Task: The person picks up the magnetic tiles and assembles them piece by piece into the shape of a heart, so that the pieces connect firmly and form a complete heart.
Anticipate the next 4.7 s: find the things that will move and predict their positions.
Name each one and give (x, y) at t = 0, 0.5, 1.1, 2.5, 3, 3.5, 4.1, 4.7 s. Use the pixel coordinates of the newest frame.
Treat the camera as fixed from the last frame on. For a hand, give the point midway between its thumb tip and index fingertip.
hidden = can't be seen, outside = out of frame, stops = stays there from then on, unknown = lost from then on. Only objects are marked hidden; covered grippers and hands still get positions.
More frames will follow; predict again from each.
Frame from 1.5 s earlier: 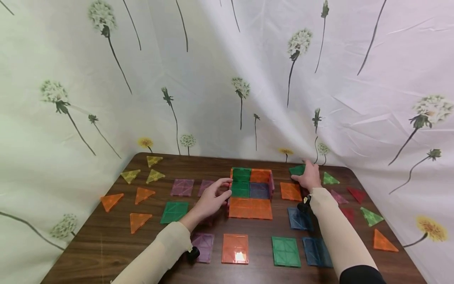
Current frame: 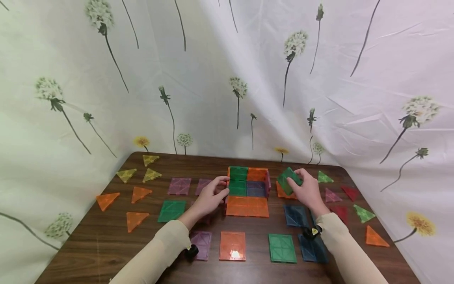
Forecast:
green square magnetic tile: (289, 180) (279, 197) (272, 198) (266, 176) stops
multicolored magnetic tile box: (248, 191) (248, 191) (248, 191) (245, 174) stops
purple square magnetic tile: (179, 186) (179, 186) (179, 186) (179, 186) (179, 186) (179, 186) (183, 183) (189, 175)
left hand: (221, 183) (220, 183) (221, 183) (222, 174) (213, 173) (180, 185) (178, 183) (186, 170)
right hand: (280, 176) (271, 193) (260, 198) (255, 174) stops

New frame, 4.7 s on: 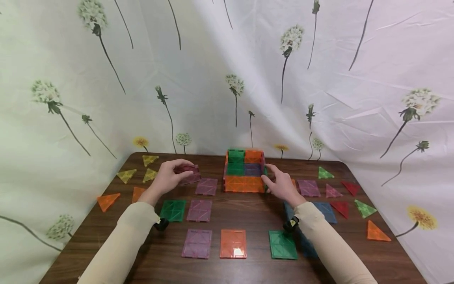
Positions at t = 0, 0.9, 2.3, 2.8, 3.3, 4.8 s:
purple square magnetic tile: (188, 174) (236, 181) (235, 184) stops
left hand: (185, 169) (233, 179) (231, 181) (229, 180) (220, 174) (218, 172)
right hand: (254, 170) (254, 170) (254, 170) (254, 170) (256, 170) (280, 183)

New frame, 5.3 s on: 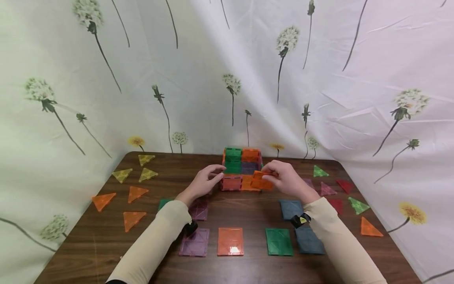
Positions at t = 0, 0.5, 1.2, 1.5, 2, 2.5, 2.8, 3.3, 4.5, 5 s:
orange square magnetic tile: (262, 181) (252, 183) stops
purple square magnetic tile: (203, 182) (203, 182) (203, 182) (203, 182) (203, 182) (205, 185) (204, 180) (224, 151) (233, 154) (233, 154)
left hand: (215, 171) (215, 171) (216, 172) (216, 173) (199, 181) (196, 186) (194, 181) (215, 154) (220, 153) (220, 153)
right hand: (252, 176) (241, 179) (244, 179) (251, 172) (251, 173) (251, 173) (251, 173) (253, 172) (279, 179) (291, 187)

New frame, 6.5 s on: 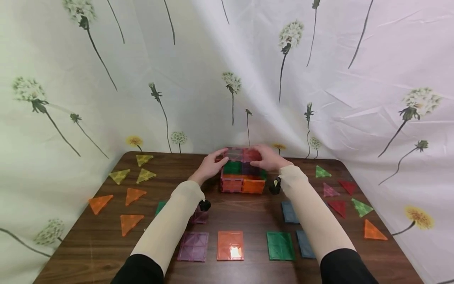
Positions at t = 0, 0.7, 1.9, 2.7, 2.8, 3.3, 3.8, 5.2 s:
purple square magnetic tile: (199, 215) (199, 215) (212, 192) (233, 168) stops
blue square magnetic tile: (290, 212) (290, 212) (290, 212) (290, 212) (290, 212) (290, 212) (290, 212) (254, 170)
left hand: (220, 153) (199, 189) (207, 195) (229, 172) (228, 172) (217, 168) stops
right hand: (240, 157) (250, 157) (251, 157) (251, 156) (250, 157) (252, 157) (278, 200) (245, 173)

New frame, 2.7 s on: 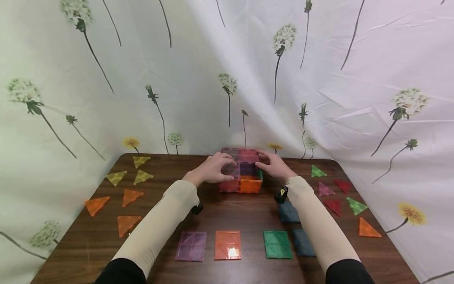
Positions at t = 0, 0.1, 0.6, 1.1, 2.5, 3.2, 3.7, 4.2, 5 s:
multicolored magnetic tile box: (240, 170) (240, 170) (240, 170) (240, 170) (240, 170) (239, 169) (234, 162) stops
purple square magnetic tile: (228, 186) (228, 186) (228, 186) (228, 186) (228, 186) (229, 184) (224, 176) stops
orange square magnetic tile: (250, 186) (250, 186) (250, 186) (250, 186) (250, 186) (249, 185) (243, 177) stops
purple square magnetic tile: (248, 155) (248, 155) (248, 155) (248, 155) (248, 155) (248, 153) (243, 148) stops
purple square magnetic tile: (230, 168) (230, 169) (230, 169) (230, 169) (230, 169) (229, 167) (225, 160) stops
blue square magnetic tile: (288, 212) (288, 212) (288, 212) (288, 212) (251, 170) (249, 168) (244, 161) stops
left hand: (226, 172) (224, 173) (214, 168) (214, 168) (214, 168) (215, 170) (211, 164) (200, 171) (147, 181)
right hand: (247, 157) (247, 157) (248, 158) (274, 200) (242, 173) (244, 172) (238, 166) (254, 168) (308, 188)

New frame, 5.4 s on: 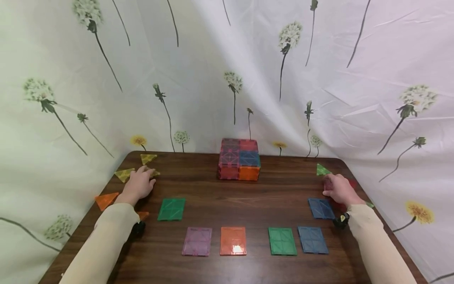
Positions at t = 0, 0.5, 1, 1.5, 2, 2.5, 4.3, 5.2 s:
yellow triangle magnetic tile: (154, 173) (155, 173) (160, 176) (188, 179) (215, 184) (238, 187) (237, 193) (237, 192)
purple triangle magnetic tile: (328, 184) (313, 189) (287, 190) (276, 192) (265, 192) (247, 195) stops
left hand: (146, 176) (149, 177) (154, 174) (182, 177) (209, 183) (232, 187) (137, 184) (144, 187)
right hand: (314, 187) (303, 186) (281, 187) (269, 189) (256, 192) (242, 195) stops

